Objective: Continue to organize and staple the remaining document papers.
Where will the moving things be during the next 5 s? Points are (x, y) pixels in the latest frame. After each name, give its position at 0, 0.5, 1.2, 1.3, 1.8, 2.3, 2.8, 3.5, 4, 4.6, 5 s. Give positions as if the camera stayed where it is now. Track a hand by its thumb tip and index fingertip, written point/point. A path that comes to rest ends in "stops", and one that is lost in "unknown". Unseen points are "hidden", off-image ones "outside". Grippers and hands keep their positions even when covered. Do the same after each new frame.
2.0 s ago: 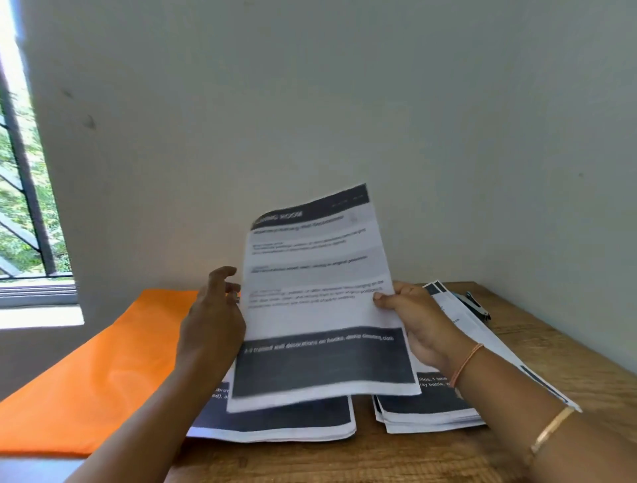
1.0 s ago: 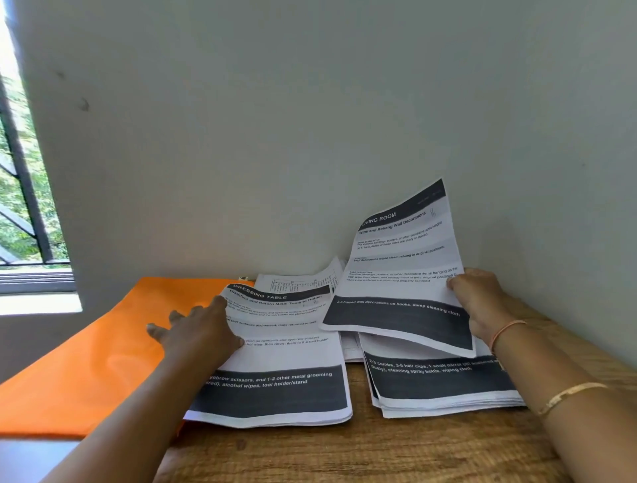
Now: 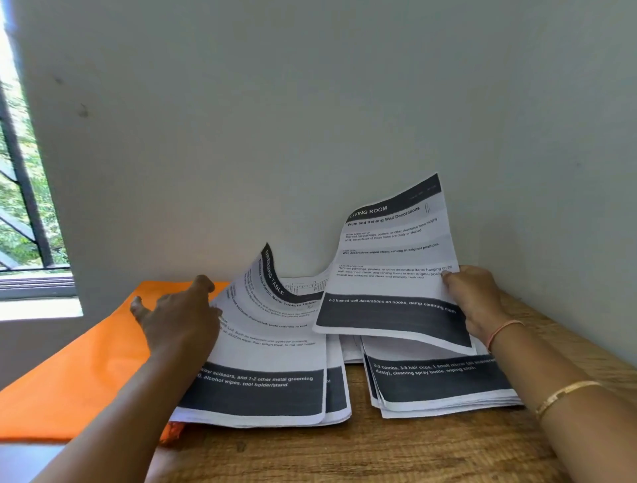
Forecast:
printed sheet headed Living Room: (395, 269) (402, 256) (376, 275) (392, 323) hidden hidden hidden hidden hidden hidden hidden
printed Dressing Table sheet (metal tools): (264, 344) (256, 296) (289, 297) (295, 296) (323, 299) (413, 249) (404, 258) (372, 275) (373, 267) (400, 258) (394, 260)
printed Dressing Table sheet (powder compact): (337, 383) (337, 383) (337, 383) (337, 383) (337, 383) (337, 383) (270, 348) (260, 333) (252, 284) (258, 274) (273, 268)
left hand: (208, 296)/(206, 283) (182, 270)/(179, 273) (223, 282)/(221, 284) (231, 285)/(226, 283) (255, 285)/(233, 278) (249, 327)/(221, 301) (211, 310)/(204, 286) (195, 290)/(197, 301) (182, 268)/(182, 270) (176, 263)/(175, 262) (195, 262)/(197, 267)
right hand: (449, 276)/(443, 278) (453, 266)/(444, 271) (368, 291)/(357, 291) (362, 296)/(353, 293) (373, 293)/(364, 279) (445, 270)/(445, 260) (440, 276)/(437, 259) (413, 271)/(404, 281) (411, 266)/(402, 270) (432, 267)/(427, 265) (409, 265)/(405, 262)

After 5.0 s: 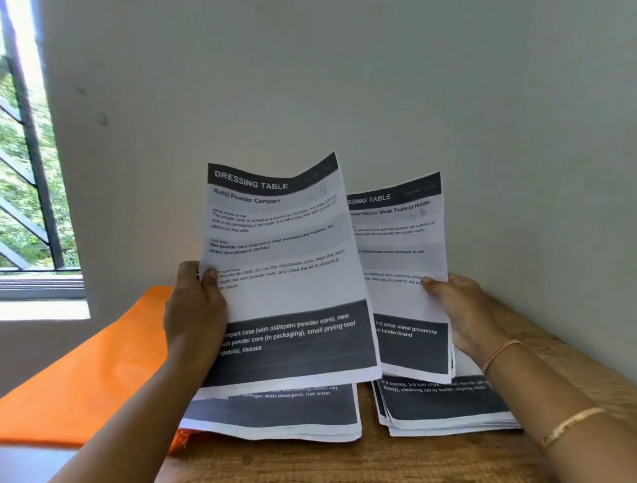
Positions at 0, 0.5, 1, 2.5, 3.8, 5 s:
printed Dressing Table sheet (powder compact): (284, 279) (309, 300) (322, 310) (410, 354) (402, 411) (402, 411)
printed Kitchen sheet (range hood): (284, 411) (284, 411) (284, 411) (271, 347) (289, 298) (386, 345)
printed Kitchen sheet (sandwich): hidden hidden hidden hidden (282, 397) (270, 351)
left hand: (207, 270)/(209, 275) (242, 282)/(242, 283) (258, 290)/(245, 276) (205, 316)/(204, 319) (217, 276)/(213, 267) (202, 325)/(206, 299)
right hand: (418, 280)/(414, 277) (384, 289)/(376, 284) (369, 290)/(367, 287) (439, 324)/(438, 311) (361, 276)/(341, 280) (425, 326)/(423, 297)

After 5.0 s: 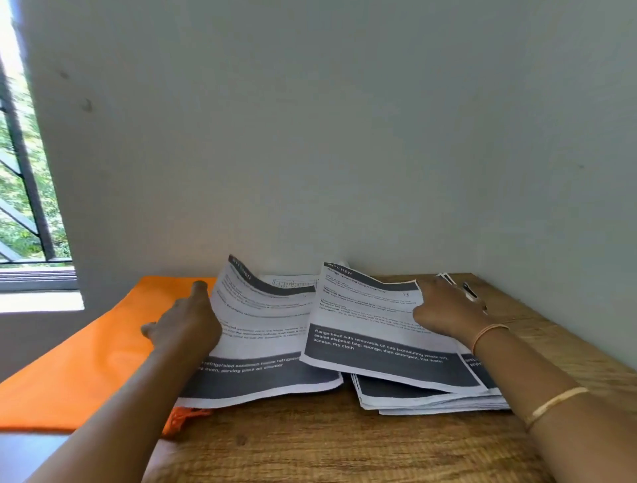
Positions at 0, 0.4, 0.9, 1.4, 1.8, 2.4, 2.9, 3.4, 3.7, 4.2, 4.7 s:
printed Dressing Table sheet (powder compact): (403, 392) (403, 392) (403, 392) (403, 392) (403, 392) (403, 392) (457, 342) (455, 343) hidden hidden hidden
printed Kitchen sheet (range hood): (378, 329) (361, 329) (437, 364) (437, 364) (437, 364) hidden hidden hidden hidden hidden hidden
printed Kitchen sheet (sandwich): (264, 337) (230, 255) (203, 206) (322, 270) (385, 311) (385, 330) (343, 319) (351, 329) (356, 327) (348, 332) (345, 330)
stack of printed sheets (Spray Cleaning top page): (438, 408) (438, 408) (438, 408) (438, 408) (438, 408) (438, 408) (438, 408) (438, 408) (438, 408) (438, 408) (457, 337)
left hand: (196, 313)/(199, 287) (164, 273)/(157, 243) (152, 247)/(129, 222) (260, 270)/(253, 238) (336, 313)/(301, 264) (344, 319)/(324, 295) (296, 318)/(292, 308) (308, 323)/(302, 319) (318, 329)/(318, 320) (304, 324)/(295, 308) (304, 328)/(293, 311)
right hand: (418, 310)/(416, 282) (352, 298)/(367, 254) (346, 283)/(343, 265) (369, 279)/(362, 270) (433, 296)/(425, 283) (424, 318)/(423, 320) (438, 294)/(433, 276) (451, 308)/(438, 312) (417, 320)/(392, 312) (469, 311)/(450, 297) (476, 310)/(462, 298)

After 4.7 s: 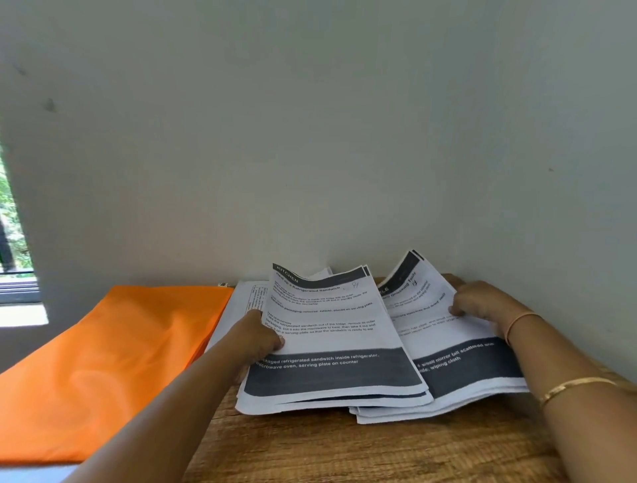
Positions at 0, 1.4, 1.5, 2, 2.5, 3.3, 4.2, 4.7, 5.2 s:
printed Kitchen sheet (sandwich): (326, 337) (259, 313) (258, 298) (270, 198) (234, 188) hidden hidden hidden hidden
stack of printed sheets (Spray Cleaning top page): (438, 339) (338, 328) (328, 330) (339, 276) (342, 251) (340, 257) (320, 360) stops
left hand: (284, 336)/(273, 318) (272, 310)/(276, 325) (287, 322)/(283, 329) (283, 286)/(282, 264) (291, 262)/(273, 237) (303, 284)/(305, 275) (338, 365)/(329, 334) (336, 359)/(326, 333) (340, 347)/(324, 329)
right hand: (455, 311)/(442, 300) (389, 309)/(382, 306) (381, 310)/(370, 306) (384, 267)/(386, 256) (405, 230)/(393, 214) (387, 265)/(371, 251) (367, 297)/(363, 283) (387, 301)/(369, 295) (376, 297)/(354, 289)

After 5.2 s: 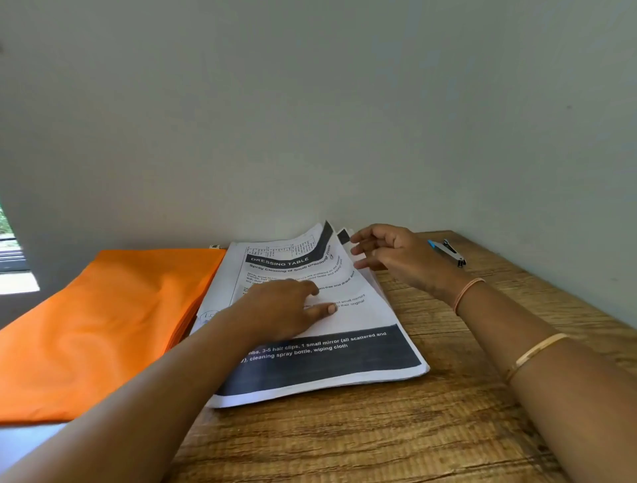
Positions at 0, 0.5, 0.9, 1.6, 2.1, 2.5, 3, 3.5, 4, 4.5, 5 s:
stack of printed sheets (Spray Cleaning top page): (314, 319) (314, 319) (313, 316) (295, 309) (311, 307) (310, 308) (307, 301) (305, 301) (304, 299) (306, 296) (311, 309)
left hand: (336, 303)/(320, 287) (344, 289)/(334, 272) (342, 280)/(339, 268) (314, 277)/(289, 253) (325, 270)/(340, 273) (335, 279)/(331, 262) (335, 273)/(327, 240) (340, 259)/(305, 239) (334, 252)/(308, 240) (339, 259)/(307, 241) (329, 273)/(322, 244)
right hand: (373, 252)/(351, 244) (369, 266)/(357, 248) (366, 268)/(358, 252) (325, 270)/(308, 265) (383, 254)/(361, 242) (384, 257)/(359, 242) (370, 251)/(341, 234) (354, 256)/(336, 231) (348, 260)/(325, 251) (338, 250)/(325, 234) (359, 272)/(339, 269)

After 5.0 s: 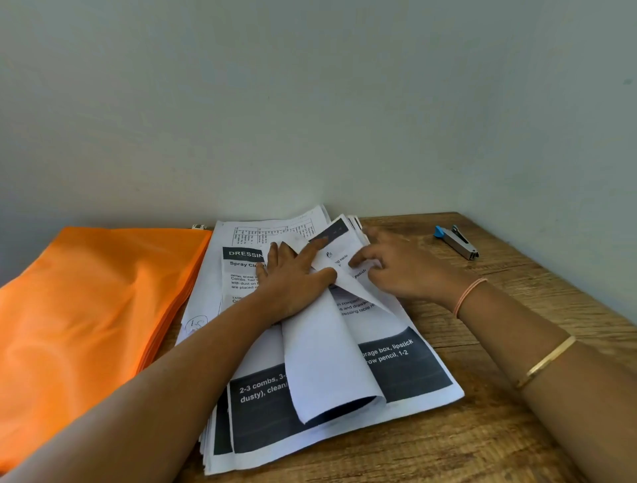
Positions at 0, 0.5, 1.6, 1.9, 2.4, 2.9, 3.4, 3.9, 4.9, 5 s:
left hand: (332, 267)/(324, 231) (311, 240)/(273, 210) (319, 263)/(309, 245) (318, 262)/(309, 247) (318, 263)/(312, 248) (309, 227)/(326, 241) (303, 235)/(282, 265) (281, 241)/(264, 259) (276, 218)/(270, 250) (270, 218)/(258, 240)
right hand: (366, 267)/(343, 262) (328, 275)/(313, 243) (389, 249)/(364, 231) (390, 251)/(365, 232) (379, 251)/(358, 232) (366, 254)/(331, 232) (365, 254)/(334, 220) (364, 241)/(353, 229) (341, 266)/(310, 247) (323, 274)/(301, 266)

